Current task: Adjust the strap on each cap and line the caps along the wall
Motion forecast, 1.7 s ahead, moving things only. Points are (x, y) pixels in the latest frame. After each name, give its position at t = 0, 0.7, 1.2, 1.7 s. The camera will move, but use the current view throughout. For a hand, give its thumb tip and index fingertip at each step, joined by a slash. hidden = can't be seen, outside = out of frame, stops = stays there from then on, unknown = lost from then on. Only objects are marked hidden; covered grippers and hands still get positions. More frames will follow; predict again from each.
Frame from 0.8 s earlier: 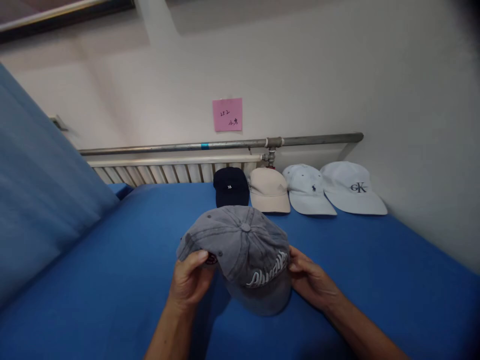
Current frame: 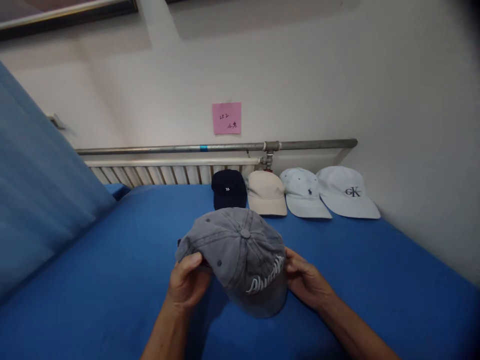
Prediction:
gray cap with Always lettering: (239, 258) (248, 274) (248, 276) (272, 269)
left hand: (202, 250)/(204, 234) (212, 242)/(215, 234) (216, 252)/(216, 240) (230, 242)/(227, 235)
right hand: (287, 269)/(280, 256) (284, 264)/(268, 254) (281, 254)/(267, 255) (300, 244)/(293, 232)

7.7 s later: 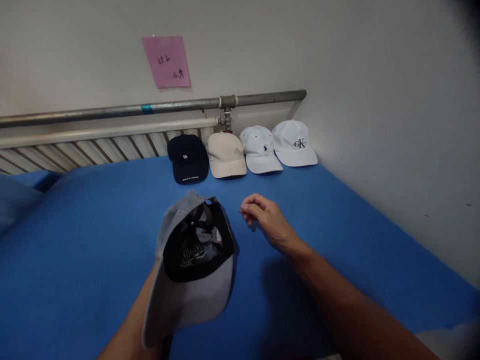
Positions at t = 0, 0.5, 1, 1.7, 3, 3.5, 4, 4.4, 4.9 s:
gray cap with Always lettering: (198, 270) (195, 263) (197, 253) (213, 210) (222, 235) (229, 235) (129, 206) (139, 157) (152, 170)
right hand: (240, 207)/(240, 210) (193, 303)/(198, 283) (195, 330)/(214, 318) (240, 206)/(236, 204) (249, 200)/(247, 196) (254, 198)/(255, 193) (229, 206)/(223, 211) (225, 208)/(219, 216) (215, 224)/(214, 226)

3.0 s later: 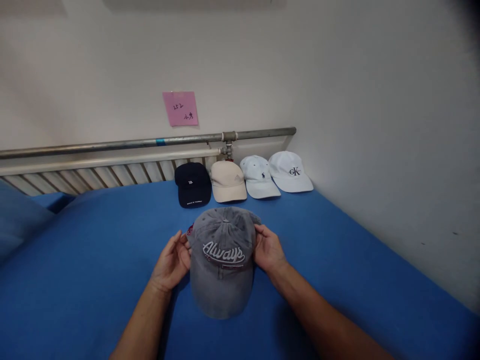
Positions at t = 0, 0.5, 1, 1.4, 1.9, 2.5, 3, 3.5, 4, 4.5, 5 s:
gray cap with Always lettering: (223, 260) (229, 260) (137, 228) (149, 181) (159, 193) stops
left hand: (187, 233)/(195, 233) (207, 283)/(208, 266) (113, 248)/(108, 233) (136, 194)/(133, 185) (143, 199)/(145, 198) (164, 210)/(157, 194) (160, 209)/(160, 194) (159, 210)/(156, 194) (153, 223)/(144, 213) (214, 229)/(215, 217) (208, 221)/(211, 218)
right hand: (249, 225)/(246, 221) (253, 223)/(254, 219) (230, 230)/(225, 235) (226, 232)/(220, 240) (217, 248)/(215, 251) (214, 254)/(213, 255) (214, 257)/(212, 259) (213, 258)/(211, 258) (214, 258)/(210, 257) (228, 232)/(227, 230) (228, 217)/(227, 221)

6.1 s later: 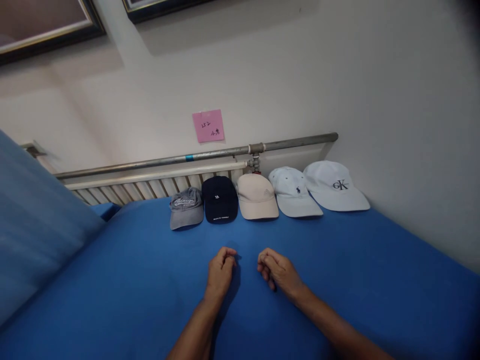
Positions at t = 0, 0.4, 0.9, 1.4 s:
left hand: (231, 256)/(236, 255) (231, 264)/(238, 265) (231, 263)/(239, 265) (233, 257)/(215, 231)
right hand: (261, 256)/(259, 263) (263, 259)/(260, 265) (264, 261)/(260, 267) (274, 255)/(277, 225)

